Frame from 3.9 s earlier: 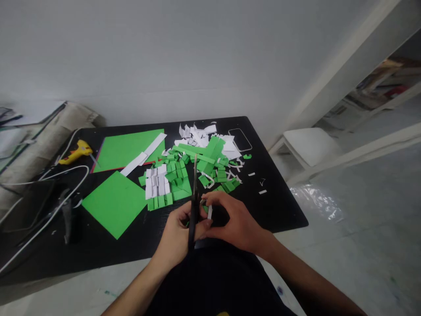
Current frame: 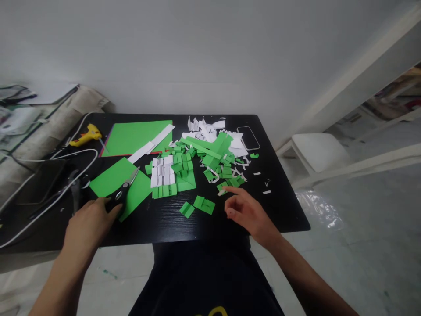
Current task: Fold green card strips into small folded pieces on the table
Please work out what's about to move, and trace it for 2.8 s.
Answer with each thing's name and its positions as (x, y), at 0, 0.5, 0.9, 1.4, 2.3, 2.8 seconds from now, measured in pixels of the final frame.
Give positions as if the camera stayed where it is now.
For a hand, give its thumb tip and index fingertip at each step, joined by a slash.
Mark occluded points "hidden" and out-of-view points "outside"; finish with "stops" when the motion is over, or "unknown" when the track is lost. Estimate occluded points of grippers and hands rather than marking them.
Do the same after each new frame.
black-handled scissors: (127, 188) (120, 193) stops
short piece of white tape: (222, 192) (189, 204) (168, 205) (173, 196) (174, 192) (177, 193)
small folded green card piece: (187, 210) (186, 209) (185, 208) (187, 209) (188, 217) (189, 220)
right hand: (224, 210)/(221, 190) (193, 227)/(189, 201) (188, 221)/(181, 208) (191, 225)/(182, 216) (190, 219)/(189, 208) (193, 212)/(191, 211)

